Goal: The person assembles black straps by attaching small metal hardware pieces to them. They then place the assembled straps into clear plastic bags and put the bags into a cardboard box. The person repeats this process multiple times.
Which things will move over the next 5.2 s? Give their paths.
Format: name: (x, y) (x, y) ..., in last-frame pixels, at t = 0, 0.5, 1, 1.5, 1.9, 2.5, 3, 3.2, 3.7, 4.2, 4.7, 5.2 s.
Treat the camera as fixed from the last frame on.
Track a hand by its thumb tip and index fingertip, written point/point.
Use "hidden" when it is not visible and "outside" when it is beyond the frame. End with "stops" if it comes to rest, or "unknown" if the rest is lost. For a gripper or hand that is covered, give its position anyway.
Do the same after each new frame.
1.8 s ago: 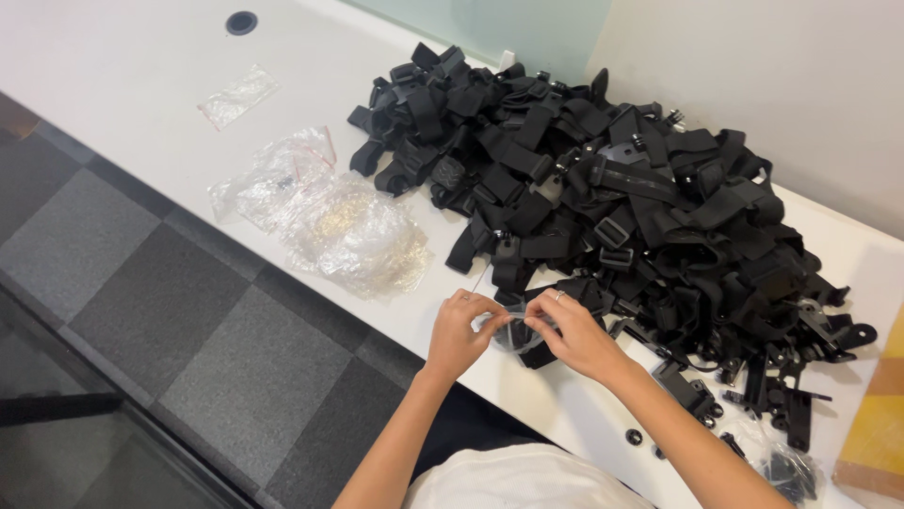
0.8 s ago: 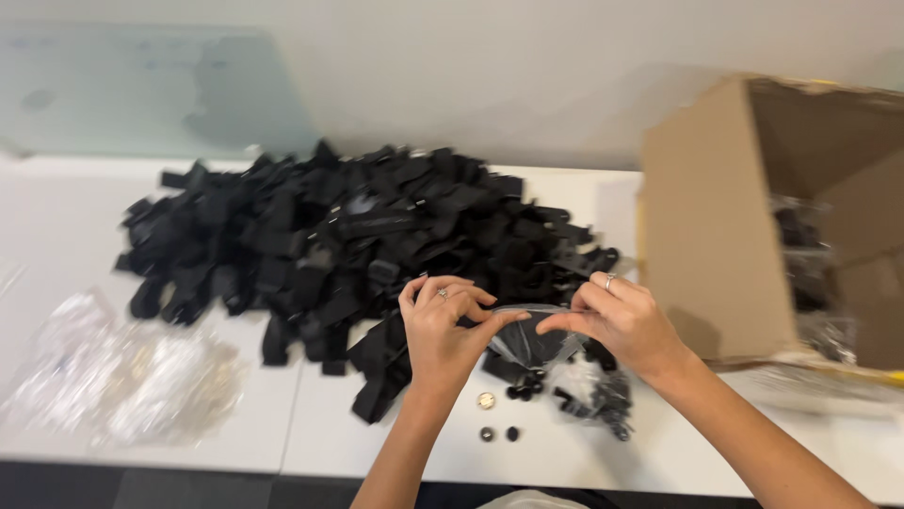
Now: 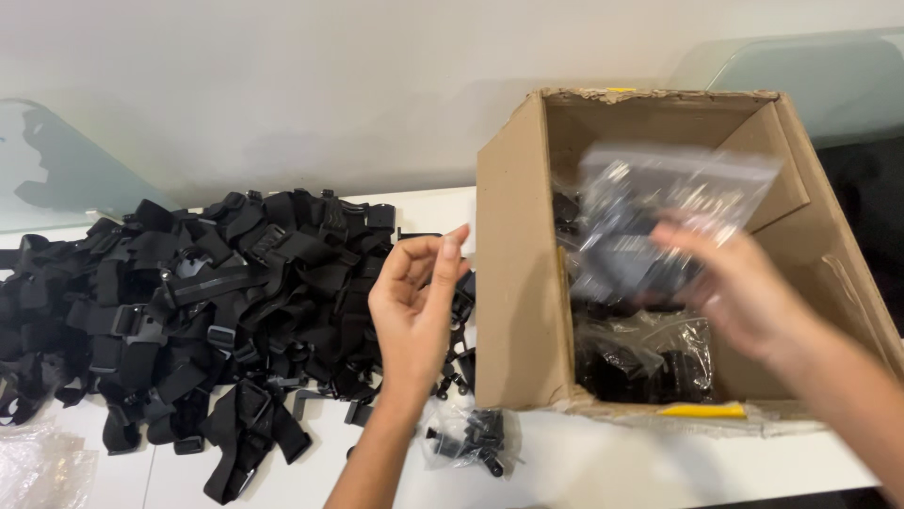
clear zip bag packed with a black strap: (657, 226) (613, 218) (623, 212) (641, 248) stops
black strap with buckles and mount plate: hidden hidden hidden hidden hidden hidden outside (20, 313) outside (214, 368) (285, 396) (279, 408)
left hand: (452, 253)/(456, 253) (475, 260)/(480, 265) (356, 304)/(361, 304) (269, 371)/(279, 372) (224, 405)/(224, 398) (95, 383)/(60, 374) (28, 326)/outside (54, 328)/outside outside (223, 429)/(232, 408) (283, 447)/(280, 391) (279, 417)/(291, 423)
right hand: (661, 239)/(644, 226) (635, 192)/(634, 213) (642, 175)/(653, 178) (497, 331)/(505, 284) (303, 390)/(313, 361) (210, 360)/(220, 317) (185, 356)/(203, 316) (191, 363)/(211, 324) (203, 369)/(222, 347) (211, 360)/(220, 342) (271, 431)/(282, 379) (370, 412)/(370, 393)

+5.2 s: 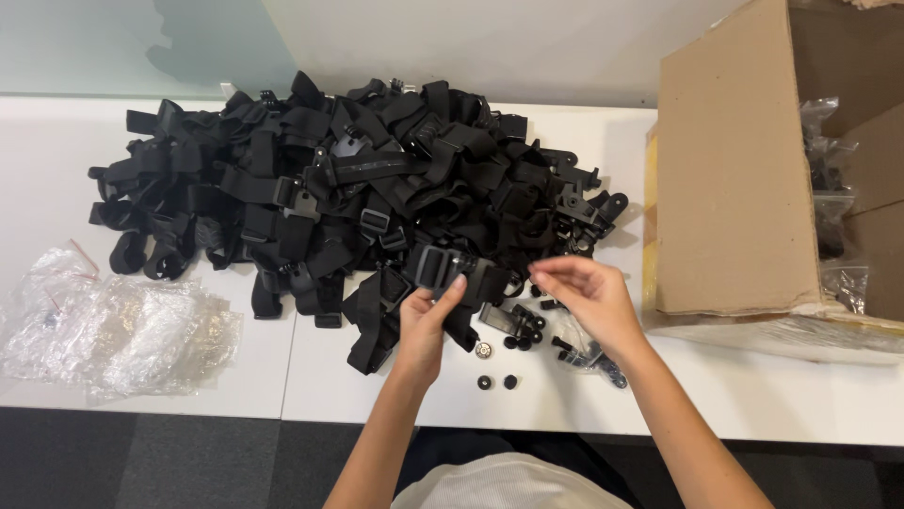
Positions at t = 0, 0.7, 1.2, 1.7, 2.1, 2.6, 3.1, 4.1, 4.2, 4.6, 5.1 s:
black strap with buckles and mount plate: (459, 274) (446, 278) (449, 276) (449, 279) (440, 276) (459, 276) (456, 284) (469, 284) (471, 284) stops
clear bag of black screws: (588, 352) (588, 352) (588, 352) (588, 352) (588, 352) (588, 352) (588, 352) (595, 343) (596, 342) (594, 334) (605, 333)
left hand: (460, 282)/(465, 291) (446, 281)/(448, 294) (449, 279)/(455, 291) (449, 283)/(443, 303) (442, 279)/(438, 300) (459, 281)/(460, 295) (455, 286)/(459, 300) (470, 287)/(471, 300) (471, 288)/(471, 301) stops
right hand: (538, 289)/(534, 273) (582, 357)/(580, 345) (554, 339)/(564, 326) (549, 291)/(562, 294) (549, 294)/(559, 294) (553, 295)/(556, 291) (563, 329)/(560, 317) (608, 366)/(616, 325) (608, 361)/(615, 327) (604, 351)/(613, 321) (615, 349)/(623, 320)

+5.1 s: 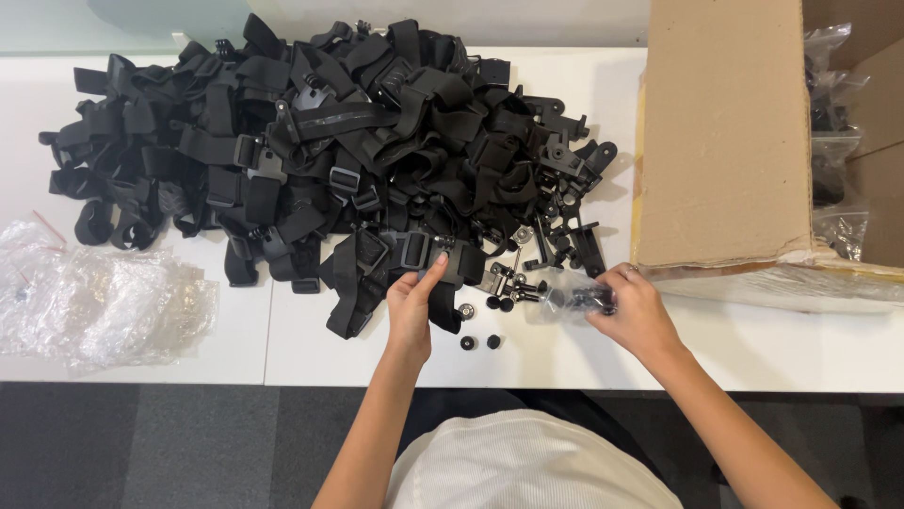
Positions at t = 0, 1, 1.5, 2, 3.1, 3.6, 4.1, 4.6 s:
black strap with buckles and mount plate: (439, 257) (446, 268) (437, 265) (441, 251) (464, 224) (464, 228) (451, 227) (449, 226)
clear bag of black screws: (572, 300) (601, 317) (602, 325) stops
black thumb screw: hidden (531, 317) (533, 314) (557, 253) (501, 214) (498, 223) (479, 219) (474, 222)
left hand: (441, 261)/(443, 274) (449, 270)/(451, 285) (444, 271)/(443, 272) (437, 251)/(442, 259) (467, 225)/(462, 238) (467, 227)/(462, 238) (457, 229)/(456, 236) (453, 228)/(451, 234)
right hand: (591, 312)/(600, 281) (607, 340)/(622, 295) (539, 321)/(534, 313) (552, 267)/(551, 245) (528, 193)/(522, 227) (519, 201)/(515, 200) (510, 220)/(516, 202) (501, 225)/(512, 200)

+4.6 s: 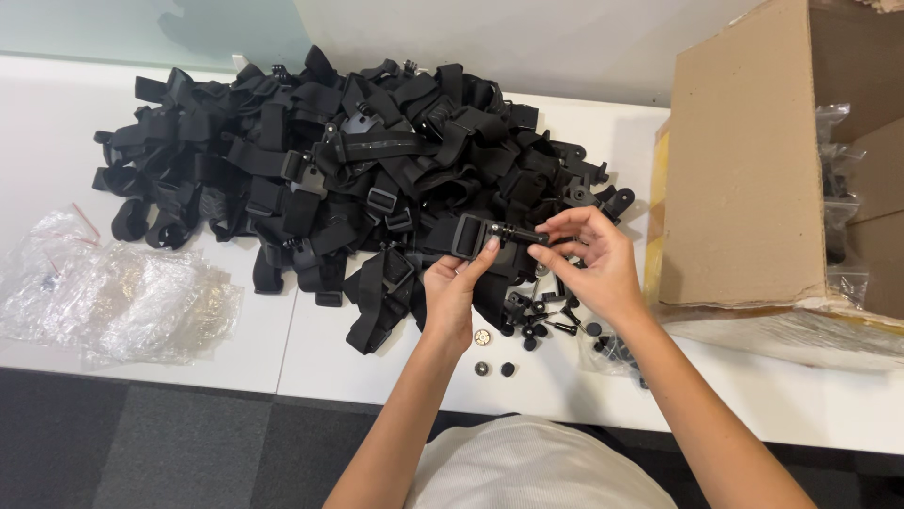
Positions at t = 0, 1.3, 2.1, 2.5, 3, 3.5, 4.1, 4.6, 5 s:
black strap with buckles and mount plate: (489, 245) (396, 238) (361, 251) (346, 271) (366, 274) (353, 295) (347, 311) (344, 343) (337, 329)
black thumb screw: (525, 236) (405, 239) (339, 249) hidden hidden hidden hidden hidden hidden
left hand: (493, 246)/(488, 252) (393, 242)/(394, 250) (353, 256)/(351, 280) (347, 284)/(340, 280) (348, 329)/(330, 269) (292, 287)/(316, 281) (334, 316)/(298, 289) (317, 385)/(325, 347) (225, 339)/(191, 325)
right hand: (540, 246)/(551, 225) (451, 239)/(456, 257) (397, 233)/(407, 269) (393, 236)/(375, 266) (409, 262)/(354, 275) (360, 276)/(357, 282) (351, 284)/(346, 285) (329, 317)/(329, 321) (331, 330)/(326, 306)

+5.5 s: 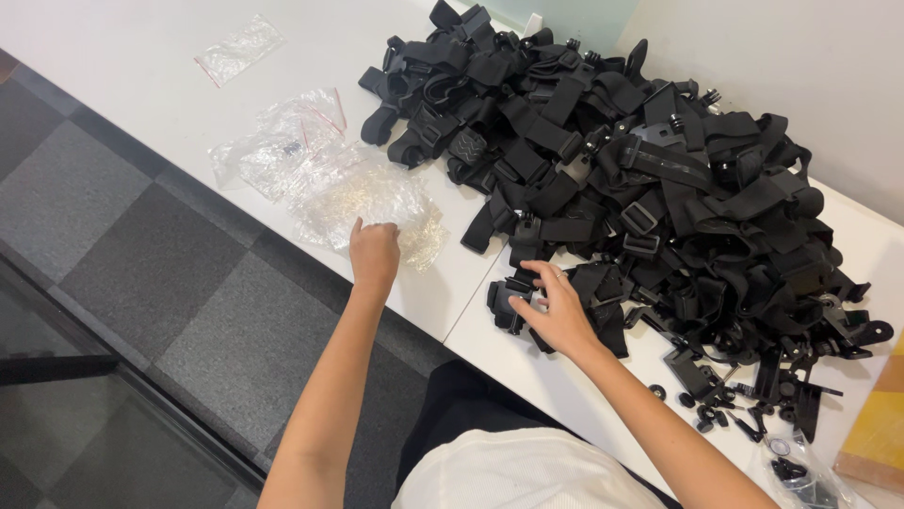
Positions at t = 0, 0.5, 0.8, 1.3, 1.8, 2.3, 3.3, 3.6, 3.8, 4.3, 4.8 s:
clear zip bag: (388, 226) (452, 218) (466, 260) (474, 279) (516, 273) (508, 282) (506, 289) (473, 296) (456, 301) (481, 284) (447, 313)
left hand: (392, 232)/(394, 232) (418, 213)/(425, 210) (429, 240)/(437, 238) (431, 252)/(430, 246) (522, 286)/(511, 274) (514, 289)/(511, 285) (480, 304)/(498, 298) (454, 318)/(492, 285) (446, 310)/(465, 282) (452, 322)/(473, 324) (427, 322)/(434, 298)
right hand: (513, 302)/(523, 265) (534, 253)/(529, 232) (523, 270)/(510, 256) (525, 279)/(520, 266) (523, 281)/(525, 268) (527, 288)/(532, 282) (539, 282)/(531, 273) (548, 279)/(543, 263) (529, 291)/(530, 275) (523, 286)/(516, 279) (506, 310)/(540, 297)

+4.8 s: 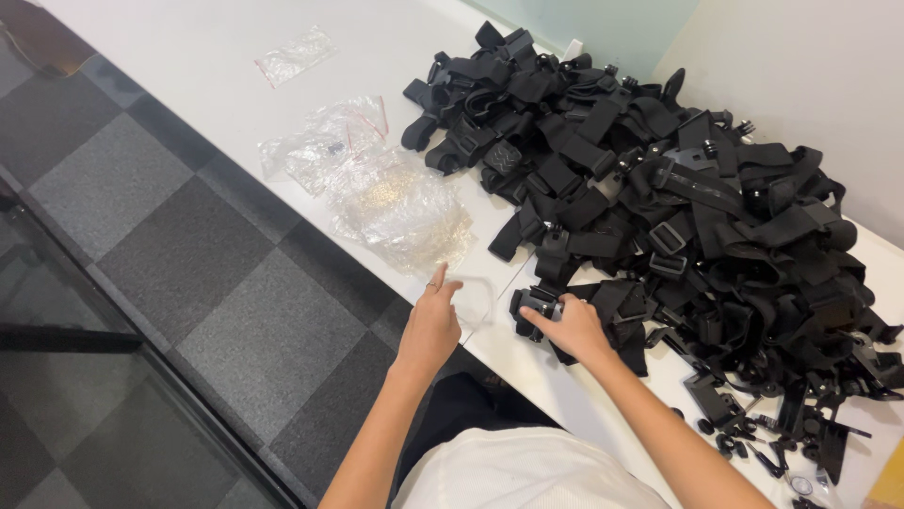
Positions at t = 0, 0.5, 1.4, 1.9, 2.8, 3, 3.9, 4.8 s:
black strap with buckles and mount plate: (535, 311) (536, 309) (512, 296) (491, 300) (494, 302) (492, 309) (493, 311) (494, 300)
clear zip bag: (469, 303) (468, 317) (478, 297) (486, 294) (492, 300) (492, 308) (494, 309) (494, 294)
left hand: (449, 309)/(458, 287) (446, 302)/(455, 301) (476, 304)/(484, 288) (469, 306)/(475, 274) (465, 307)/(474, 282) (466, 298)/(469, 287) (484, 328)/(471, 298) (493, 316)/(491, 285)
right hand: (525, 311)/(558, 303) (521, 307)/(566, 294) (509, 303)/(515, 272) (497, 312)/(488, 273) (495, 327)/(515, 297) (507, 324)/(523, 308) (534, 324)/(518, 305) (509, 305)/(526, 300)

